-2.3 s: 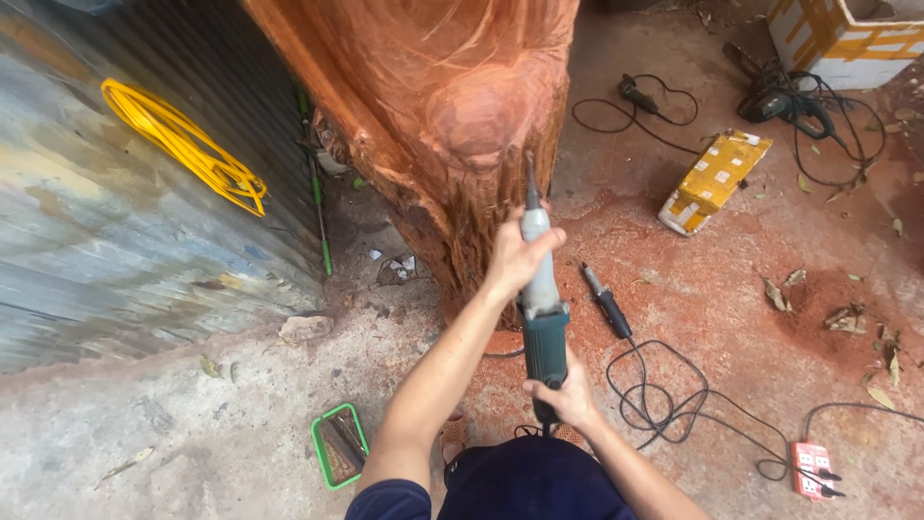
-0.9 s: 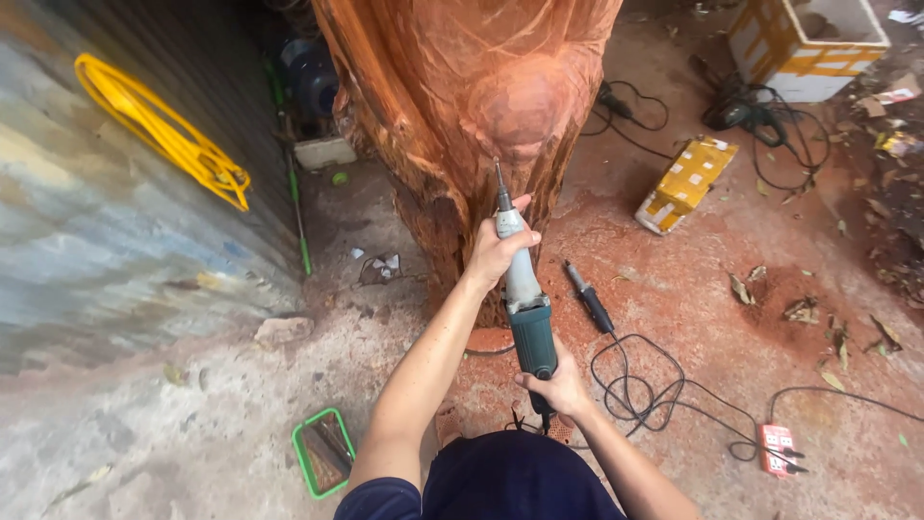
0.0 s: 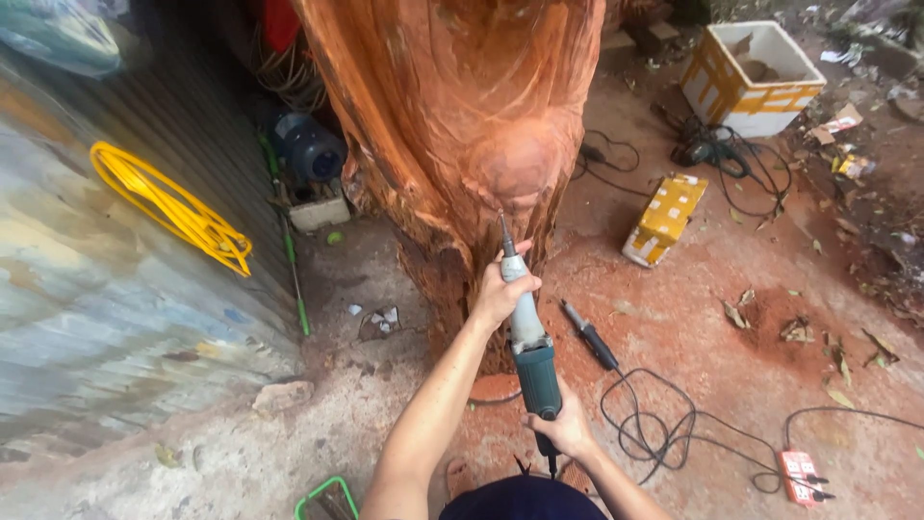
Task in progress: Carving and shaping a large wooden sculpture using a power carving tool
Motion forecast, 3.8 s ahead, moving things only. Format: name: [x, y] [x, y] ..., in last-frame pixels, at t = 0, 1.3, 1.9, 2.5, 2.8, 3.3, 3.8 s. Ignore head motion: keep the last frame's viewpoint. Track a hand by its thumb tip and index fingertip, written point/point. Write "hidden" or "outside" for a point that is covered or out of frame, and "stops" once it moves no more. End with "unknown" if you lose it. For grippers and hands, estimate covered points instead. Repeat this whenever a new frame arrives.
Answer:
teal and silver die grinder: [530, 347] [528, 350] [529, 353] [536, 354] [559, 357] [602, 321] [612, 317]
left hand: [537, 282]/[533, 245] [542, 291]/[534, 253] [546, 293]/[530, 251] [551, 292]/[528, 253] [576, 298]/[552, 253] [591, 257]/[556, 223] [593, 256]/[554, 226]
right hand: [520, 415]/[533, 382] [511, 422]/[528, 392] [511, 423]/[526, 398] [519, 422]/[534, 402] [536, 424]/[552, 397] [622, 386]/[630, 346] [635, 381]/[636, 340]

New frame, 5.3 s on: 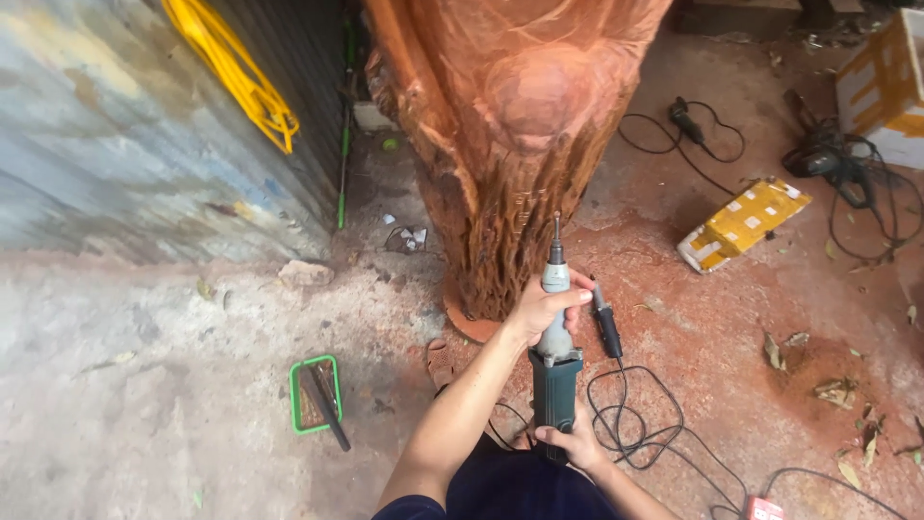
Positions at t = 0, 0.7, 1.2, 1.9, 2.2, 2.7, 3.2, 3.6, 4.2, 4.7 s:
teal and silver die grinder: [556, 357] [479, 344] [413, 327] [434, 334] [421, 285] [424, 268] [417, 262] [422, 267] [419, 265] [428, 268]
left hand: [591, 297]/[592, 291] [508, 289]/[513, 286] [443, 280]/[446, 278] [487, 261]/[482, 260] [470, 205]/[502, 190] [481, 193]/[515, 169] [464, 187]/[511, 164] [475, 186]/[518, 175] [465, 182]/[465, 198] [470, 185]/[475, 196]
right hand: [535, 429]/[544, 408] [458, 412]/[473, 386] [380, 385]/[404, 370] [417, 353]/[482, 309] [402, 298]/[451, 258] [403, 274]/[445, 235] [394, 263]/[440, 226] [398, 262]/[441, 224] [412, 277]/[454, 237] [422, 282]/[463, 244]

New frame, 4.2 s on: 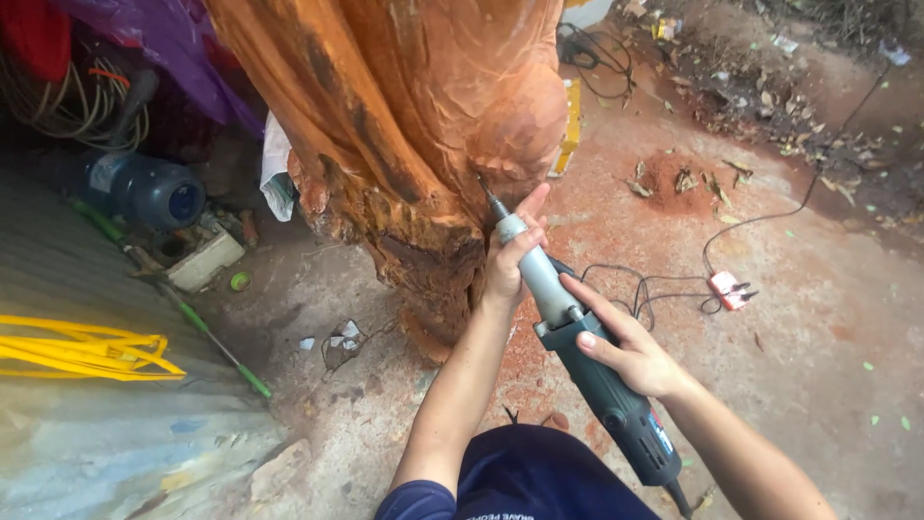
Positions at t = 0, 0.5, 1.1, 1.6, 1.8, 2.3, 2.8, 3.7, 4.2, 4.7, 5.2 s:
teal and silver die grinder: [569, 326] [573, 322] [580, 324] [583, 323] [583, 323] [581, 321] [590, 326] [619, 316] [623, 308] [621, 306] [625, 297]
left hand: [541, 230]/[545, 243] [546, 229]/[548, 235] [552, 231]/[544, 182] [558, 230]/[543, 181] [558, 231]/[543, 184] [557, 233]/[545, 186] [563, 237]/[547, 185] [584, 222]/[586, 227] [588, 223]/[587, 225] [580, 223]/[561, 167] [570, 230]/[560, 198]
right hand: [578, 340]/[563, 281] [583, 337]/[569, 280] [592, 335]/[576, 279] [597, 335]/[583, 277] [598, 334]/[585, 279] [595, 340]/[583, 280] [604, 339]/[592, 283] [633, 321]/[609, 262] [634, 314]/[610, 258] [641, 321]/[612, 259] [698, 338]/[629, 256]

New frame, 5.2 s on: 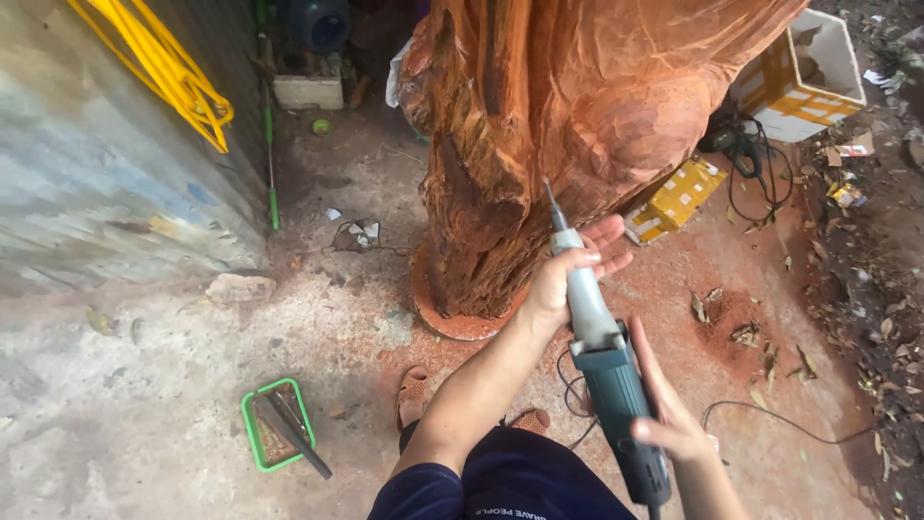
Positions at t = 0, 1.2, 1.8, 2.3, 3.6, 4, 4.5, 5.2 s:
teal and silver die grinder: [601, 348] [590, 321] [603, 327] [595, 327] [554, 333] [545, 324] [548, 330] [556, 333]
left hand: [601, 256]/[616, 223] [605, 234]/[622, 217] [612, 241]/[627, 213] [615, 224]/[612, 218] [584, 250]/[597, 225] [582, 245]/[596, 227] [581, 249]/[590, 245] [582, 253]/[593, 230]
right hand: [633, 427]/[634, 321] [590, 428]/[630, 355] [609, 432]/[641, 357] [602, 434]/[634, 356] [532, 432]/[580, 366] [514, 420]/[568, 358] [520, 426]/[571, 362] [537, 432]/[582, 364]

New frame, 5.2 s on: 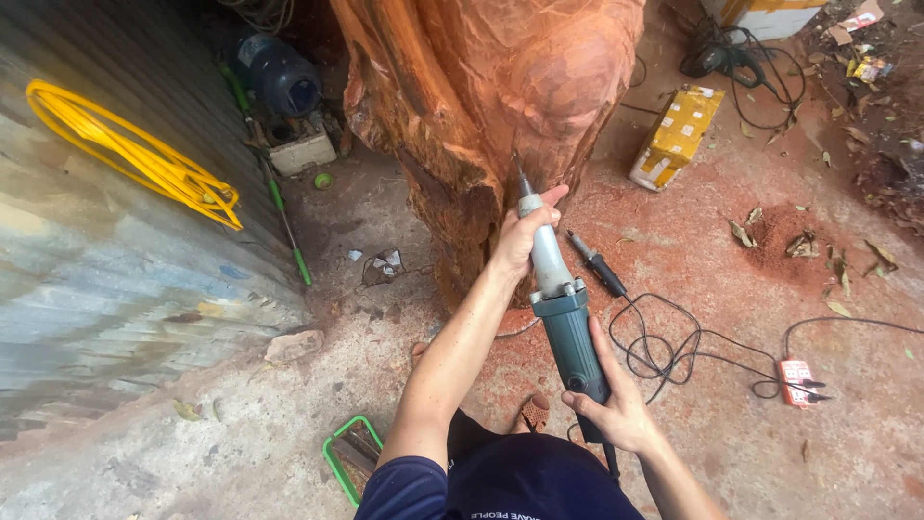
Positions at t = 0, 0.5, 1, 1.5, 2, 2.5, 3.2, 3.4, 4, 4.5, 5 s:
right hand: [568, 396]/[593, 320] [573, 399]/[597, 324] [558, 398]/[590, 324] [553, 392]/[586, 317] [549, 394]/[582, 321] [543, 393]/[581, 317] [555, 391]/[585, 315] [558, 393]/[586, 315] [566, 393]/[588, 316] stops

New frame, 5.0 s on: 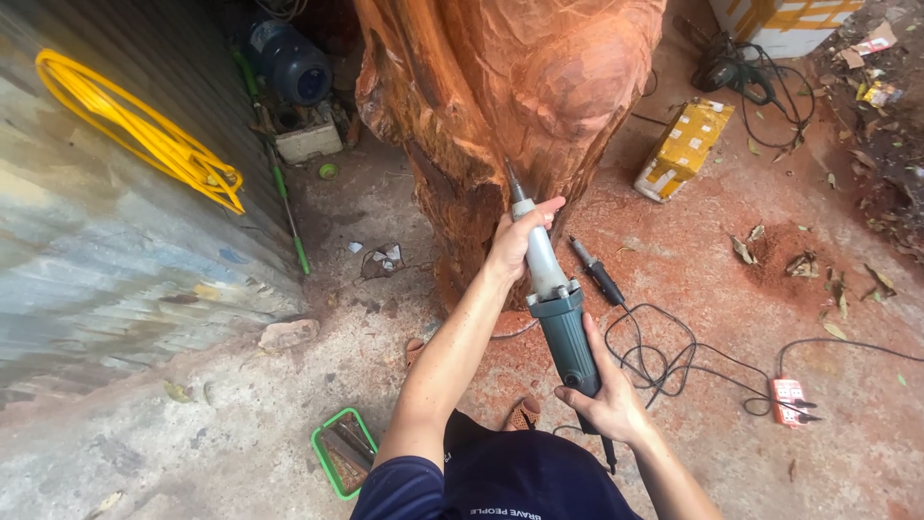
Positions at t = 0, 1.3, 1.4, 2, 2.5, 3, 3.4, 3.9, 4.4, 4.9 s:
teal and silver die grinder: [556, 299] [566, 301] [567, 303] [576, 304] stops
left hand: [551, 217]/[560, 203] [561, 216]/[567, 200] [562, 217]/[568, 200] [565, 216]/[569, 196] [565, 218]/[568, 195] [559, 223]/[565, 196] [573, 209]/[578, 192] [568, 217]/[575, 189] [567, 215]/[574, 189] [575, 213]/[584, 192]
right hand: [561, 391]/[587, 313] [572, 394]/[601, 317] [571, 394]/[601, 317] [583, 397]/[610, 317] [592, 397]/[614, 316] [589, 401]/[610, 319] [583, 393]/[615, 313] [591, 397]/[616, 316] [589, 396]/[614, 316] [581, 399]/[615, 320]

